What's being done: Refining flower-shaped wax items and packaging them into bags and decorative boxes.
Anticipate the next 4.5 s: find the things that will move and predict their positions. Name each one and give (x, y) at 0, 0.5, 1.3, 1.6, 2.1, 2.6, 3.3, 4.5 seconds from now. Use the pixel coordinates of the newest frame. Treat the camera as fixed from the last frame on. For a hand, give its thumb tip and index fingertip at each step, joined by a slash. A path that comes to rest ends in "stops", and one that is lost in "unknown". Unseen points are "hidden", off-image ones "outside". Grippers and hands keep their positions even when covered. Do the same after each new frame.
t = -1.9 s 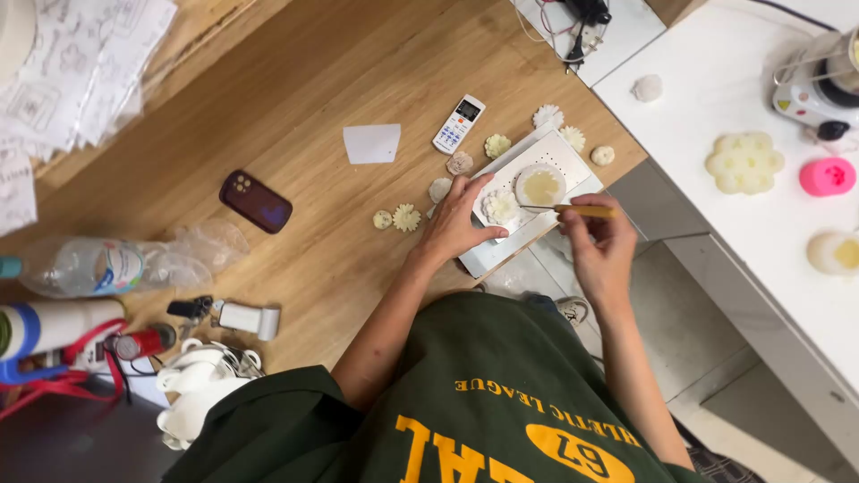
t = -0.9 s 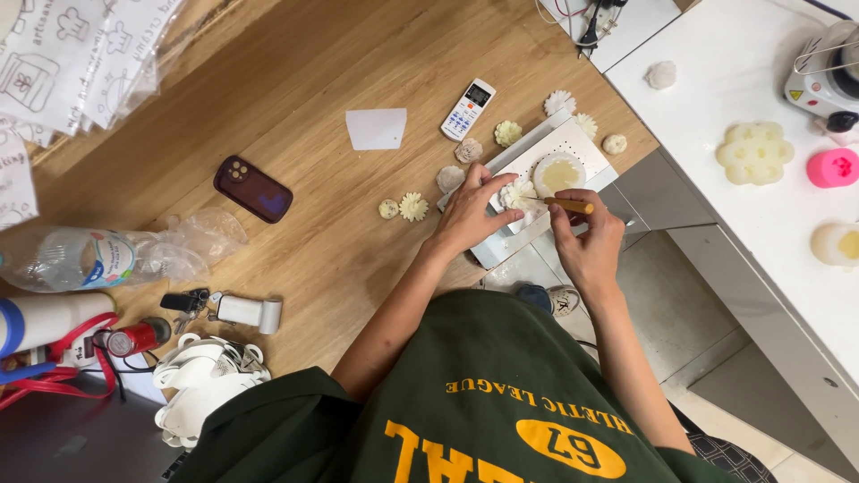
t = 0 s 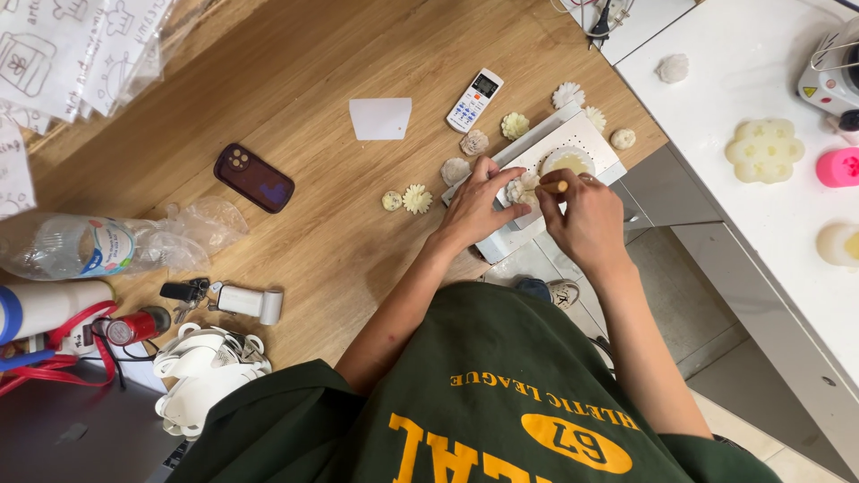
wooden-handled awl: (550, 188) (564, 181) (550, 171) (547, 182) (533, 177) (600, 173) (858, 357) outside
left hand: (529, 211)/(524, 170) (525, 227)/(521, 161) (522, 222)/(508, 150) (526, 205)/(523, 159) (522, 203)/(522, 159) (528, 208)/(525, 162) (534, 145)/(529, 113) (738, 186)/(735, 165)
right hand: (543, 192)/(548, 185) (553, 191)/(557, 183) (538, 179)/(544, 172) (536, 187)/(541, 177) (527, 184)/(531, 176) (588, 176)/(587, 164) (809, 356)/(826, 348) outside

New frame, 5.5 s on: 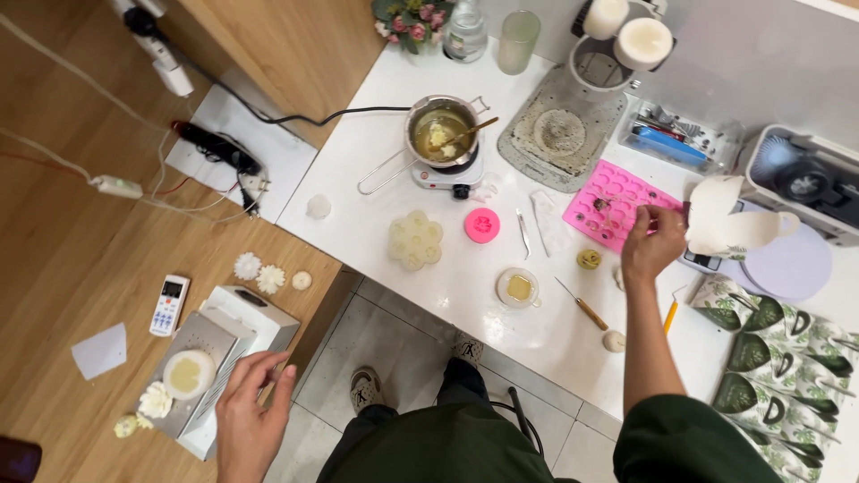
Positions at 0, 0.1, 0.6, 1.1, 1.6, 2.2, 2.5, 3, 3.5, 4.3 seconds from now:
small candle wick: (651, 219) (621, 216) (194, 411) outside outside outside (108, 464) hidden hidden hidden
left hand: (290, 369)/(282, 354) (293, 371)/(287, 355) (182, 439)/(192, 428) outside outside outside outside/(86, 455) (174, 429)/(134, 392) stops
right hand: (642, 210)/(645, 213) (610, 213)/(610, 219) (216, 413)/(204, 410) outside outside outside (108, 471)/(117, 461) (144, 412)/(146, 406) (146, 407)/(153, 403) (147, 413)/(153, 409)

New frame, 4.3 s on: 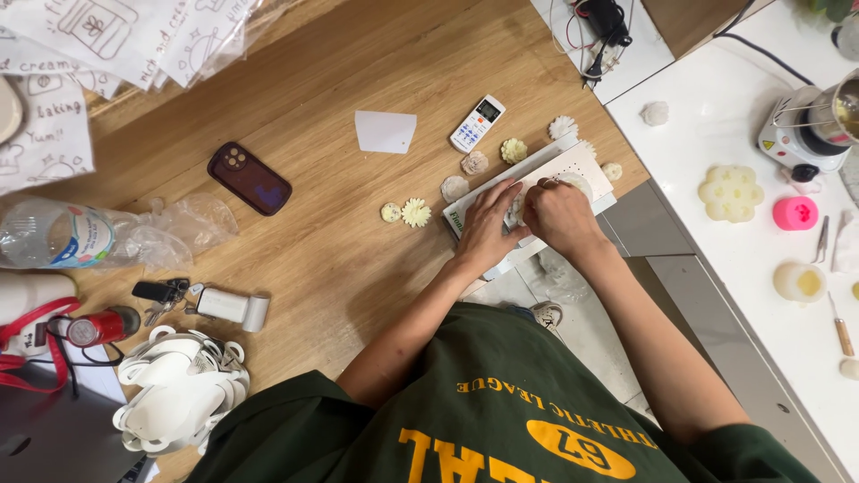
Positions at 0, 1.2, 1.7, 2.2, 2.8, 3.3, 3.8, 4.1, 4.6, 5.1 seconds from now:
white wax flower candle: (517, 208) (523, 208) (518, 208) (519, 210) (529, 209) (530, 210) (529, 211) (558, 195) (722, 207) (849, 202)
left hand: (528, 232)/(519, 183) (534, 231)/(523, 184) (532, 232)/(525, 183) (531, 234)/(524, 186) (535, 233)/(525, 188) (536, 233)/(527, 189) (536, 232)/(528, 187) (578, 221)/(567, 173) (751, 234)/(741, 183) outside
right hand: (530, 208)/(537, 209) (537, 212)/(540, 212) (533, 211)/(538, 209) (534, 208)/(539, 207) (548, 212)/(543, 199) (550, 210)/(546, 201) (570, 330)/(587, 321) (561, 359)/(566, 359) (774, 288)/(761, 281) outside/(851, 159)

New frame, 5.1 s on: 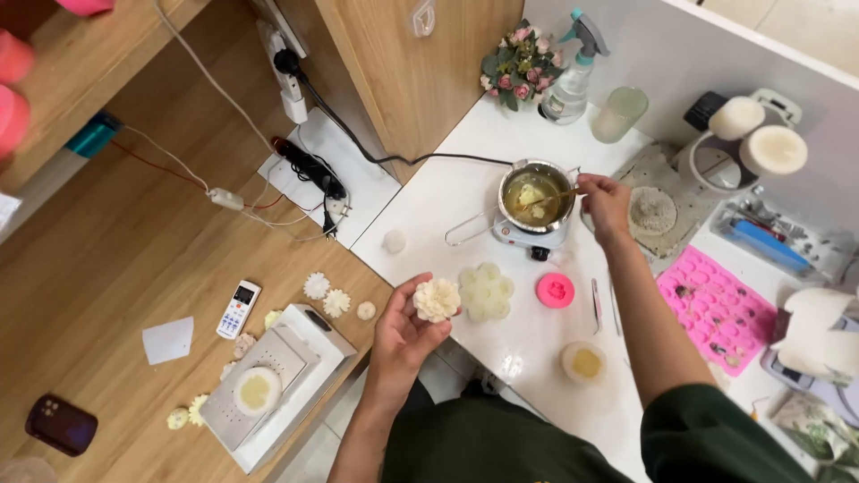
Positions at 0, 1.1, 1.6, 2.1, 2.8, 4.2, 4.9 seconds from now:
white wax flower candle: (436, 299) (507, 212) (530, 205) (546, 208) (546, 196) (215, 425) (206, 395)
long gold spoon: (557, 196) (579, 195) (638, 187) (623, 188) (615, 191) (526, 205) (526, 205)
left hand: (448, 325)/(433, 277) (517, 230)/(500, 198) (539, 221)/(524, 192) (553, 225)/(540, 191) (554, 217)/(540, 180) (240, 431)/(197, 423) (234, 408)/(189, 388)
right hand: (580, 179)/(575, 180) (587, 194)/(578, 194) (668, 196)/(656, 192) (648, 194)/(638, 192) (642, 195)/(631, 196) unknown

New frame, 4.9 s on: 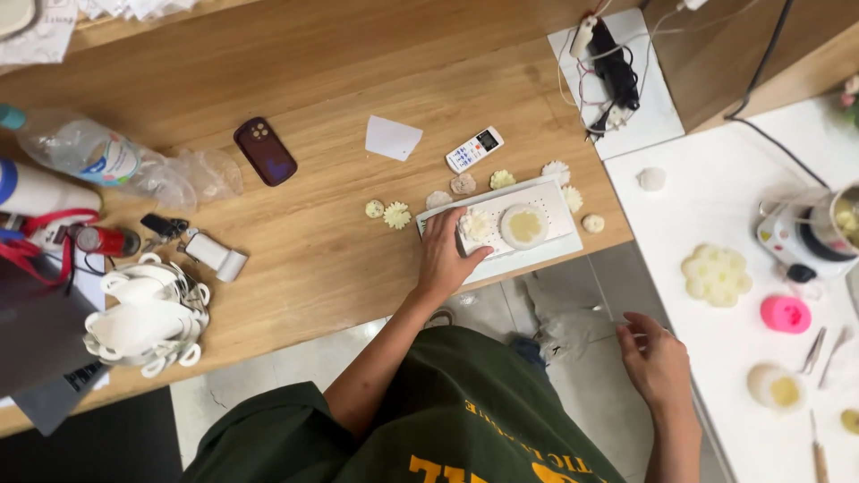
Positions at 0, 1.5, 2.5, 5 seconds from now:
white wax flower candle: (474, 225) (481, 229) (483, 230) (492, 234)
left hand: (489, 251)/(464, 210) (478, 225)/(479, 219) (478, 229)/(475, 224) (384, 388)/(391, 395)
right hand: (621, 331)/(627, 318) (496, 317)/(513, 270) (516, 333)/(525, 306) (523, 388)/(528, 387)

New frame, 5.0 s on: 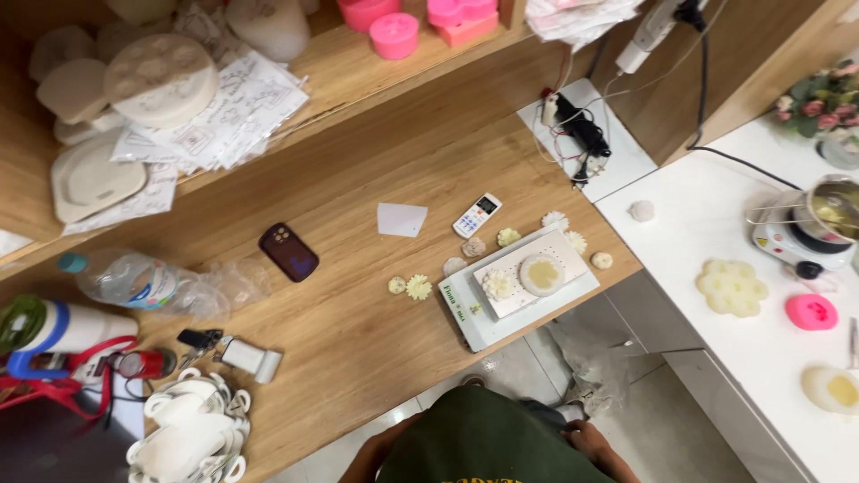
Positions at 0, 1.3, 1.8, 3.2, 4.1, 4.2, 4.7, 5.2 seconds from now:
pale yellow wax daisy: (419, 286) (419, 286) (419, 286) (419, 286) (419, 286) (419, 286) (419, 286) (401, 272)
left hand: (420, 461)/(428, 469) (432, 387)/(421, 364) (424, 373)/(411, 352) (433, 392)/(426, 366) (435, 385)/(427, 363) (431, 385)/(422, 361) (398, 304)/(384, 275) (407, 290)/(393, 262)
right hand: (560, 431)/(565, 429) (573, 441)/(575, 445) (584, 451)/(582, 453) (585, 446)/(581, 451) (577, 429)/(566, 419) (579, 431)/(567, 422) (594, 437)/(592, 439) (596, 442)/(593, 444)

